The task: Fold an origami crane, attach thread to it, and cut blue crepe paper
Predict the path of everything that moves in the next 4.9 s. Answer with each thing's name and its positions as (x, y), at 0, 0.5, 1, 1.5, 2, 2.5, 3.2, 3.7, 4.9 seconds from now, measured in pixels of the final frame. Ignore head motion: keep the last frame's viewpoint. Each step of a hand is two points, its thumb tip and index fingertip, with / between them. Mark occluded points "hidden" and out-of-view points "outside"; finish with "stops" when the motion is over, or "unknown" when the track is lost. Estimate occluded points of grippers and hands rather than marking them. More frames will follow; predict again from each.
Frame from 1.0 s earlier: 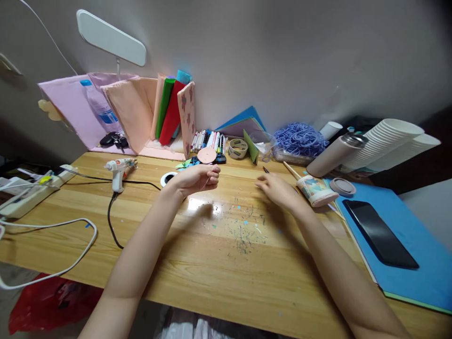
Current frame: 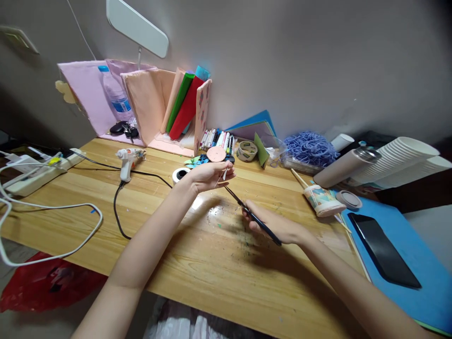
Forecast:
black scissors: (253, 216) (242, 206) (239, 205) (235, 203) (234, 202) (234, 201) (233, 201) hidden (281, 212)
bundle of white thread: (225, 176) (225, 176) (225, 177) (222, 178) (222, 179) (220, 179) (219, 180) (228, 176) (256, 222)
left hand: (232, 165)/(229, 167) (231, 166)/(230, 166) (232, 172)/(230, 167) (232, 175)/(228, 168) (234, 175)/(228, 171) (234, 174)/(228, 171) (235, 176)/(228, 173) (237, 170)/(233, 173) (245, 229)/(246, 237)
right hand: (245, 224)/(244, 219) (241, 214)/(235, 213) (244, 211)/(230, 211) (243, 209)/(228, 211) (251, 200)/(227, 210) stops

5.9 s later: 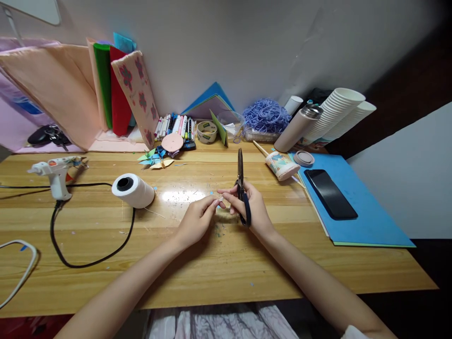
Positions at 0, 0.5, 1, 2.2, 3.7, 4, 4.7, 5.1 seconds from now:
black scissors: (242, 188) (223, 217) (224, 217) (226, 217) (220, 208) (209, 226) (199, 236) (200, 237)
bundle of white thread: (220, 199) (197, 183) (196, 186) (212, 198) (180, 192) (165, 186) (169, 188) (168, 188)
left hand: (218, 201)/(225, 209) (195, 186)/(201, 195) (194, 187)/(199, 195) (208, 206)/(210, 216) (181, 182)/(173, 183) (168, 178)/(162, 178) (166, 179)/(160, 180) (164, 180)/(156, 179)
right hand: (225, 192)/(234, 192) (238, 206)/(214, 232) (236, 204)/(213, 233) (256, 209)/(220, 232) (200, 210)/(207, 209) (216, 208)/(197, 233) (209, 214)/(188, 248) (211, 215)/(189, 250)

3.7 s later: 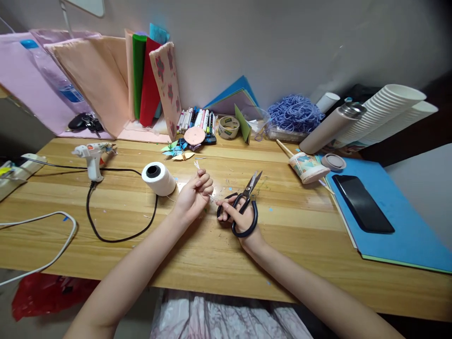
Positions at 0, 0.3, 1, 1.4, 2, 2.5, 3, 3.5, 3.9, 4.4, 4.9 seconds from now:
black scissors: (243, 203) (232, 219) (220, 228) (222, 229) (220, 228) (225, 222) (227, 221) (232, 217) (232, 217) (235, 217) (232, 220)
bundle of white thread: (204, 184) (190, 176) (192, 178) (192, 179) (191, 179) (197, 178) (202, 176) (210, 180) (207, 180) (208, 179) (189, 172)
left hand: (205, 174)/(199, 174) (193, 169)/(188, 168) (190, 169)/(185, 170) (188, 170)/(182, 169) (188, 170)/(181, 169) (196, 174)/(188, 171) (205, 181)/(197, 175) (213, 188)/(205, 182) (212, 187)/(203, 181) (214, 190)/(207, 184) (197, 177)/(188, 172)
right hand: (223, 203)/(228, 203) (239, 202)/(220, 224) (230, 208)/(209, 237) (232, 209)/(210, 239) (230, 209)/(209, 239) (239, 205)/(213, 230) (243, 220)/(215, 232) (255, 214)/(223, 230) (260, 211)/(222, 230) (274, 211)/(231, 228) (261, 207)/(219, 231)

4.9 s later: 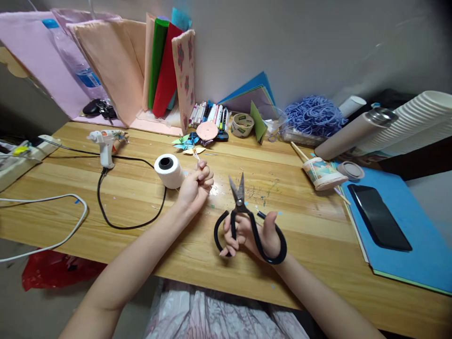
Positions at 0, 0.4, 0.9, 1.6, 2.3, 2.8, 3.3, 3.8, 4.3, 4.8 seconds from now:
black scissors: (244, 219) (233, 227) (234, 226) (238, 229) (236, 229) (243, 220) (245, 216) (249, 215) (251, 216) (287, 183)
bundle of white thread: (201, 167) (195, 166) (198, 167) (198, 167) (201, 170) (204, 167) (221, 178) (217, 175) (220, 174) (222, 180)
left hand: (209, 173)/(201, 167) (202, 168)/(193, 163) (206, 171)/(197, 165) (205, 168)/(196, 165) (207, 167)/(199, 168) (213, 173)/(203, 171) (229, 186)/(221, 183) (224, 185)/(216, 179) (229, 187)/(222, 182) (231, 185)/(224, 185)
right hand: (277, 209)/(229, 230) (258, 214)/(215, 239) (258, 211)/(216, 238) (263, 212)/(222, 245) (259, 208)/(225, 245) (268, 204)/(229, 231) (271, 215)/(227, 224) (284, 217)/(239, 228) (295, 216)/(236, 231) (283, 180)/(280, 184)

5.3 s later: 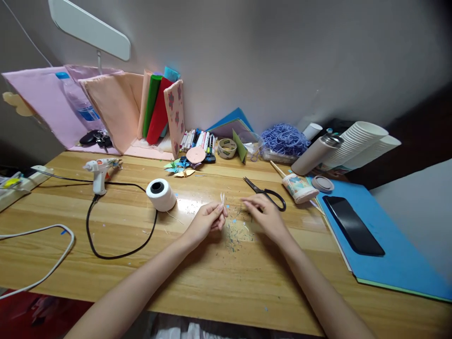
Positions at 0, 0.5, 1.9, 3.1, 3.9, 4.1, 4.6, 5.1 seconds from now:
bundle of white thread: (222, 202) (236, 221) (215, 176) hidden (216, 176) stops
white thread spool: (161, 195) (161, 195) (161, 195) (260, 141) (263, 156) stops
pale yellow origami crane: (185, 172) (185, 172) (185, 172) (185, 172) (185, 172) (185, 172) (187, 176) (211, 195)
left hand: (227, 205)/(226, 217) (239, 220)/(235, 231) (204, 202)/(211, 195) (279, 140)/(273, 126) (185, 176)/(180, 169) (183, 174)/(178, 168) (186, 172)/(186, 171) (209, 186)/(211, 186)
right hand: (246, 203)/(243, 201) (237, 212)/(237, 216) (233, 166)/(232, 162) (260, 159)/(261, 138) (266, 155)/(279, 146) (269, 154)/(271, 146) (240, 184)/(236, 180) (242, 186)/(239, 188)

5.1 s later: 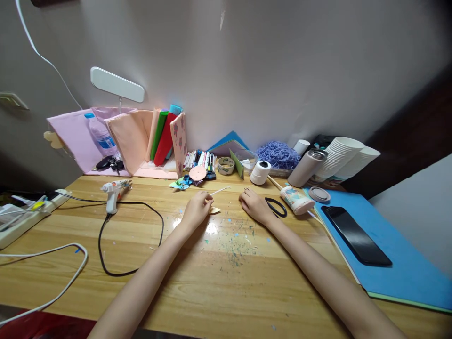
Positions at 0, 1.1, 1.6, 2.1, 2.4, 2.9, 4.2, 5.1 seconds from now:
pink round disc: (198, 173) (198, 173) (198, 173) (198, 173) (198, 173) (198, 173) (221, 187) (220, 194)
single white thread strand: hidden hidden hidden (203, 195) (208, 189) (205, 190) (242, 178) (220, 211)
left hand: (211, 201)/(213, 201) (201, 203)/(201, 204) (204, 197)/(203, 199) (203, 195)/(204, 198) (193, 190)/(195, 192) (197, 190)/(198, 193) (226, 197)/(224, 177) (207, 216)/(211, 215)
right hand: (243, 200)/(240, 202) (227, 200)/(224, 199) (209, 197)/(208, 197) (207, 198)/(206, 199) (220, 187)/(219, 188) (213, 192)/(205, 184) (247, 181)/(242, 175) (229, 215)/(226, 214)

